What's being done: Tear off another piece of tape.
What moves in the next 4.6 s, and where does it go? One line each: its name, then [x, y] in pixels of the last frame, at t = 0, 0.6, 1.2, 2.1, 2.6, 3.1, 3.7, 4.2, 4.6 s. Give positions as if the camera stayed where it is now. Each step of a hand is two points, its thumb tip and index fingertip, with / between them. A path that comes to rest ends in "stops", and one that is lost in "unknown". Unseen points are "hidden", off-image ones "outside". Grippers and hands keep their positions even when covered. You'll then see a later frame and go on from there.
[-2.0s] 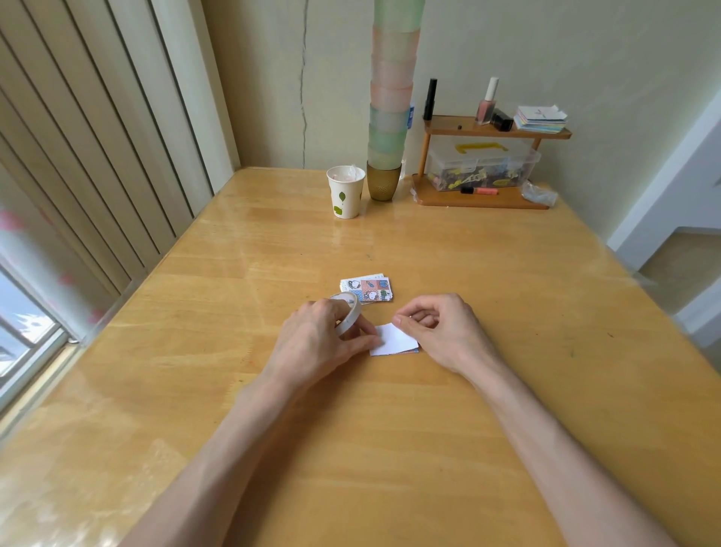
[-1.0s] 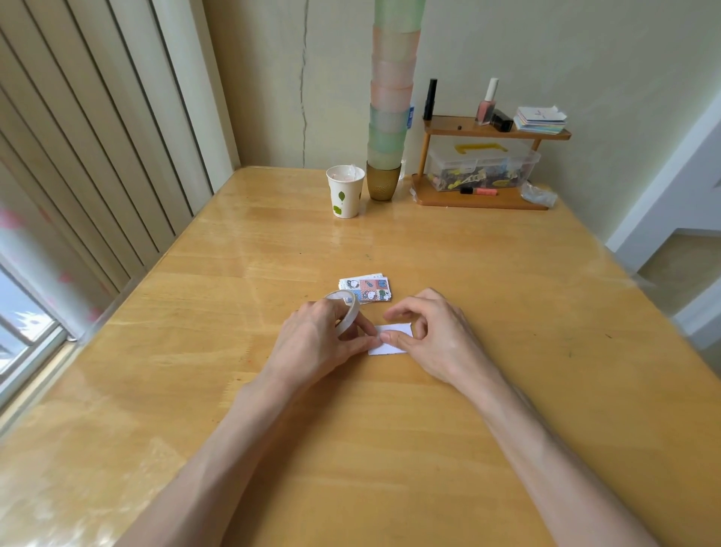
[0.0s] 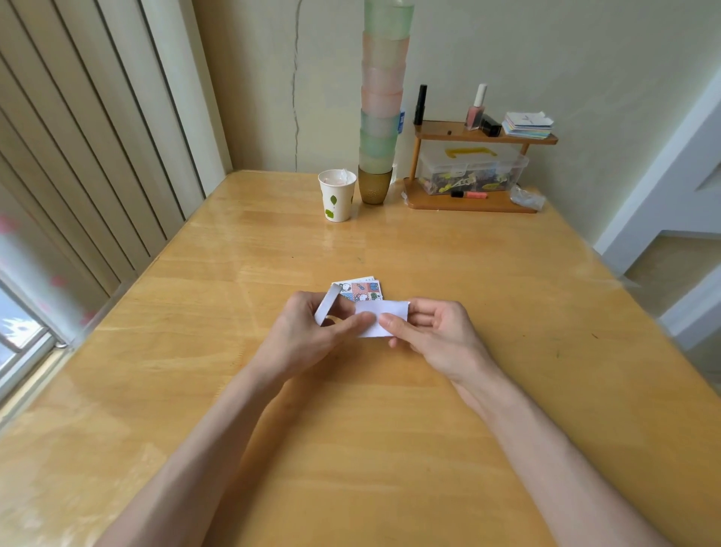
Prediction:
white tape roll: [328, 306] [334, 302] [334, 301] [333, 301] [334, 300] [335, 301] [324, 295] [209, 297] [219, 306]
blank white card: [382, 318] [378, 311] [379, 309] [377, 309] [377, 308] [379, 309] [366, 301] [290, 322] [251, 331]
left hand: [367, 314]/[349, 332] [373, 304]/[364, 325] [373, 301]/[374, 319] [370, 301]/[374, 317] [370, 300]/[367, 313] [373, 298]/[373, 311] [360, 294]/[357, 313] [249, 287]/[248, 283] [242, 319]/[258, 294]
right hand: [384, 318]/[382, 316] [388, 305]/[386, 317] [381, 307]/[383, 316] [386, 301]/[384, 318] [389, 297]/[391, 316] [386, 304]/[402, 324] [381, 301]/[380, 298] [311, 314]/[315, 305] [287, 297]/[282, 284]

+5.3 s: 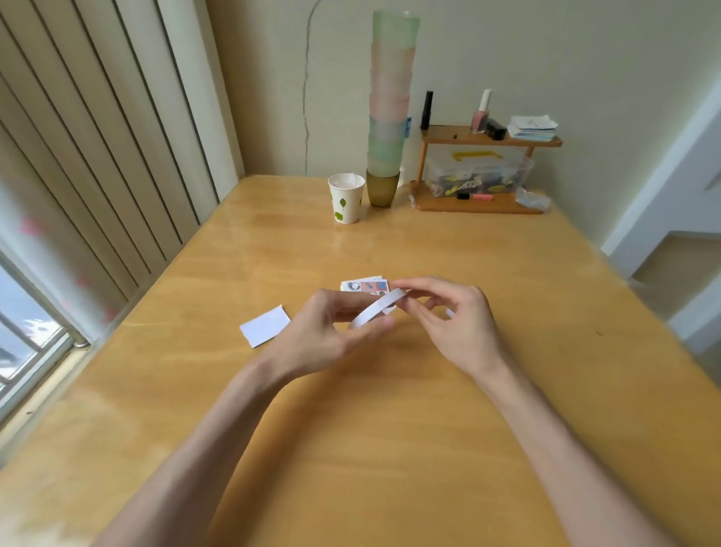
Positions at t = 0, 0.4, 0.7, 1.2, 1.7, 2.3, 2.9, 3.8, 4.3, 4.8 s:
white tape roll: [379, 308] [384, 314] [372, 289] [369, 289] [362, 292] [364, 319] [362, 312] [373, 314] [377, 339] [352, 318]
left hand: [390, 317]/[400, 314] [373, 312]/[386, 325] [368, 294]/[381, 303] [373, 308]/[384, 306] [372, 310]/[382, 303] [372, 323]/[372, 324] [366, 311]/[373, 331] [358, 287]/[373, 322] [379, 300]/[371, 346] [364, 286]/[389, 308]
right hand: [405, 301]/[394, 286] [401, 300]/[392, 278] [389, 301]/[386, 282] [381, 306]/[388, 279] [398, 312]/[392, 287] [386, 310]/[384, 308] [384, 319]/[376, 289] [412, 286]/[402, 285] [389, 310]/[389, 291] [415, 305]/[396, 293]

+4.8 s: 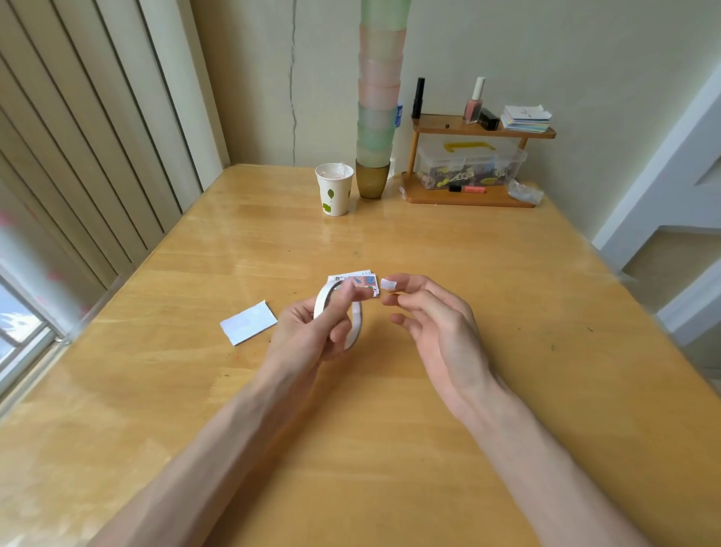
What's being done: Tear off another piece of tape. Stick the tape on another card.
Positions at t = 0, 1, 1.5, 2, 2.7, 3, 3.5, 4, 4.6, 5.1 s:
white tape roll: [338, 316] [303, 296] [325, 305] [340, 311] [343, 315] [344, 315] [349, 316] [347, 317] [348, 316] [329, 302]
small white piece of tape: [388, 284] hidden hidden [380, 298] [384, 298] [384, 298] [388, 294] [387, 295] [389, 296] [410, 290]
left hand: [350, 282]/[377, 305] [343, 283]/[342, 293] [351, 287]/[359, 295] [362, 308]/[379, 300] [366, 312]/[385, 296] [367, 314]/[386, 296] [364, 318]/[387, 312] [368, 317]/[389, 306] [369, 318]/[384, 309] [354, 301]/[363, 292]
right hand: [404, 302]/[385, 289] [356, 337]/[342, 289] [378, 303]/[382, 284] [388, 304]/[387, 305] [390, 306]/[385, 302] [392, 306]/[386, 303] [394, 302]/[388, 297] [393, 301]/[387, 298] [393, 307]/[394, 307] [420, 300]/[421, 300]

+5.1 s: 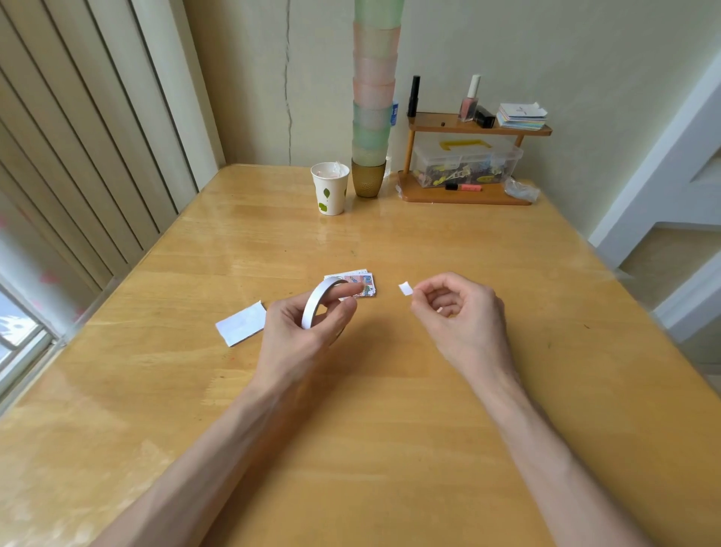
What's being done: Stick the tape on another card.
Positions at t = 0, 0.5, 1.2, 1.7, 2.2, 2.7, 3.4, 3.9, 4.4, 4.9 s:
white tape roll: [323, 302] [317, 301] [286, 293] [288, 293] [327, 316] [327, 320] [330, 310] [308, 295] [303, 299] [323, 310]
colorful cartoon card: [356, 283] [356, 283] [344, 287] [366, 297] [377, 337] stops
small white piece of tape: [406, 289] [437, 306] hidden hidden hidden hidden hidden hidden hidden hidden
clear adhesive tape piece: hidden hidden hidden hidden hidden [363, 306] [373, 298] [385, 293] hidden hidden
left hand: [349, 300]/[358, 291] [344, 297]/[354, 288] [311, 286]/[318, 273] [312, 283]/[318, 271] [347, 296]/[359, 303] [349, 302]/[359, 312] [358, 307]/[368, 301] [338, 301]/[334, 337] [334, 316]/[328, 331] [357, 340]/[357, 327]
right hand: [416, 298]/[417, 299] [463, 310]/[450, 304] [350, 289]/[352, 284] [385, 296]/[383, 299] [387, 316]/[372, 309] [380, 315]/[368, 307] [378, 296]/[380, 301] [391, 293]/[392, 297] [374, 326]/[382, 311] [368, 327]/[375, 312]

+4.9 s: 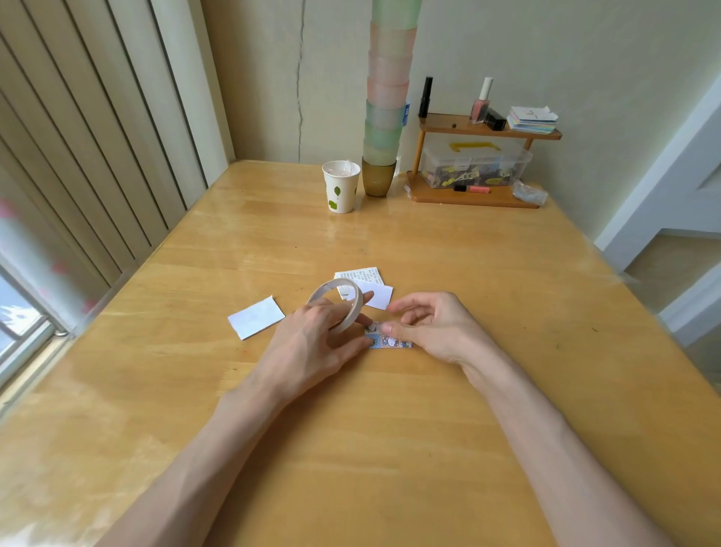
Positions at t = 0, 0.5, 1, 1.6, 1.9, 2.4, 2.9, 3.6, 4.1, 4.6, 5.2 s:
white tape roll: [336, 306] [337, 307] [351, 321] [349, 325] [349, 325] [350, 326] [352, 327] [354, 328] [353, 328] [353, 327] [342, 318]
left hand: [369, 336]/[369, 324] [371, 337]/[366, 327] [368, 341]/[369, 333] [373, 338]/[369, 335] [373, 338]/[370, 337] [371, 341]/[379, 335] [376, 335]/[367, 342] [381, 335]/[367, 336] [382, 339]/[382, 337] [379, 340]/[365, 345] [375, 329]/[369, 323]
right hand: [379, 324]/[386, 309] [383, 329]/[386, 311] [375, 327]/[385, 311] [384, 325]/[389, 310] [383, 325]/[390, 308] [384, 326]/[390, 308] [380, 327]/[388, 309] [402, 313]/[398, 302] [416, 328]/[388, 333] [415, 325]/[387, 332] [391, 342]/[385, 335]

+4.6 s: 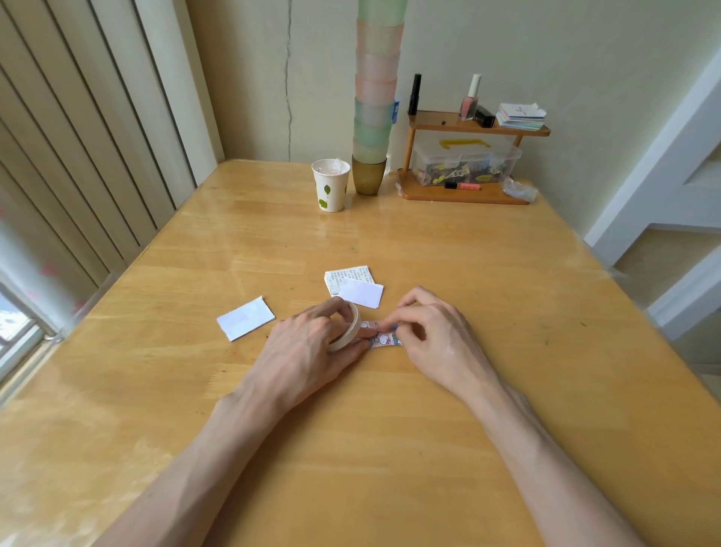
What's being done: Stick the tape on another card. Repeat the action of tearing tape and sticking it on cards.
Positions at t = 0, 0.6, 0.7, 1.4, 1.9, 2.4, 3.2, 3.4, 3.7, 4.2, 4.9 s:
white tape roll: [342, 326] [331, 317] [335, 318] [332, 314] [331, 312] [324, 314] [307, 308] [293, 301] [292, 300] [296, 304] [300, 307]
colorful cartoon card: [380, 334] [376, 335] [376, 335] [374, 335] [373, 335] [370, 332] [362, 353] [362, 353] [362, 353] [362, 353] hidden
blank white card: [360, 293] [360, 293] [360, 293] [360, 293] [360, 293] [359, 293] [372, 299] [362, 322] [365, 338] [363, 343] [363, 345]
left hand: [369, 339]/[355, 344] [364, 328]/[359, 322] [371, 333]/[359, 323] [367, 336]/[355, 316] [366, 335]/[354, 316] [362, 340]/[347, 316] [344, 339]/[337, 321] [317, 311]/[322, 314] [315, 309]/[322, 301] [322, 316]/[326, 302] [335, 335]/[333, 309]
right hand: [406, 323]/[378, 331] [382, 341]/[375, 334] [382, 340]/[376, 333] [381, 339]/[376, 331] [388, 333]/[382, 309] [376, 291]/[382, 277] [393, 289]/[389, 288] [379, 306]/[377, 307] [378, 315]/[370, 320] [374, 318]/[369, 322] [376, 323]/[371, 326]

